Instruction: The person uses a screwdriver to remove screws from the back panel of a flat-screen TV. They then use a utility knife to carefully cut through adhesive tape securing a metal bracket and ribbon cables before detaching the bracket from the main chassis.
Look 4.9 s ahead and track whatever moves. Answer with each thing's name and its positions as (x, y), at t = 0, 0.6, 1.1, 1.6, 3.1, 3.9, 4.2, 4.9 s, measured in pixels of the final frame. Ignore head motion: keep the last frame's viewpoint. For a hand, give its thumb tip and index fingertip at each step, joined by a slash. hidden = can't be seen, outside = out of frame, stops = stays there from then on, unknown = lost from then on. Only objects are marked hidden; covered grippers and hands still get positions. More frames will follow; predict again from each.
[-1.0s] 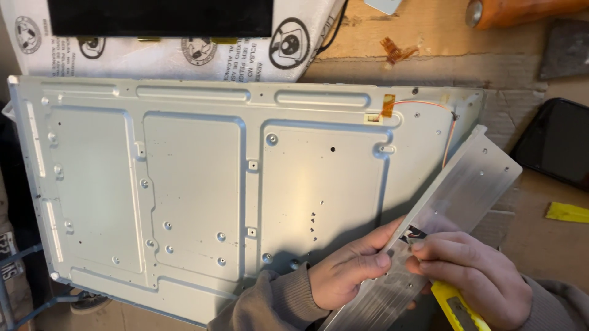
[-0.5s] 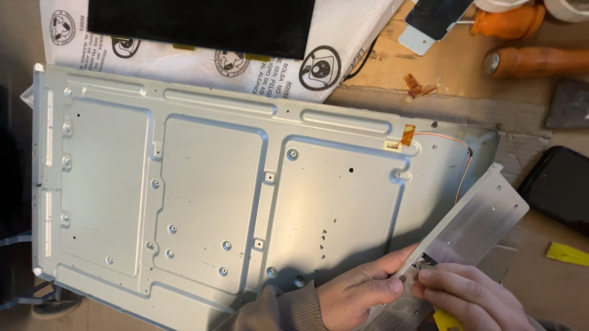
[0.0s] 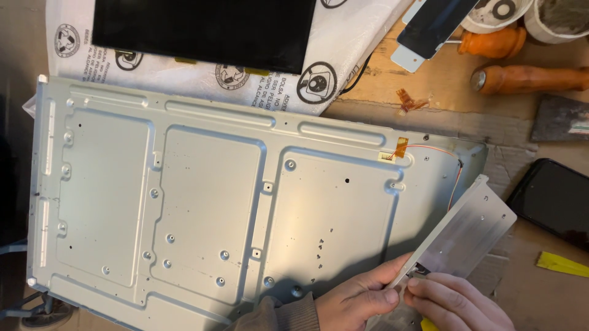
long aluminium bracket: (436, 265) (435, 266) (435, 267) (429, 260) (431, 267) (391, 302) outside outside
yellow utility knife: (429, 325) (460, 326) (495, 327) (505, 314) (559, 330) outside outside outside
left hand: (392, 293)/(420, 257) (393, 294)/(421, 257) (393, 288)/(426, 258) (388, 287)/(418, 252) (393, 289)/(421, 253) outside/(379, 253) outside/(288, 274) outside/(201, 314)
right hand: (422, 320)/(414, 293) (428, 318)/(427, 300) (421, 284)/(446, 287) (418, 285)/(438, 280) (453, 291)/(480, 289) outside outside outside

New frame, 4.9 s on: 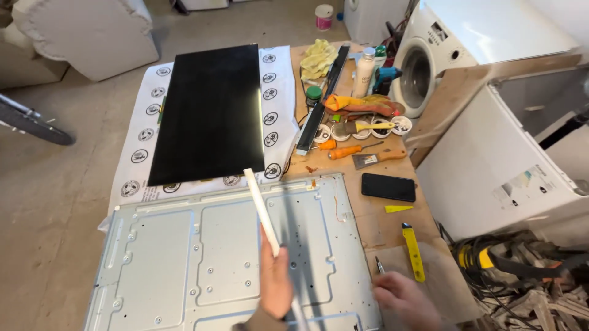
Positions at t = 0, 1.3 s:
long aluminium bracket: (273, 244) outside
left hand: (282, 251)/(263, 227) (364, 321)/(366, 298)
right hand: (378, 294)/(377, 284) outside

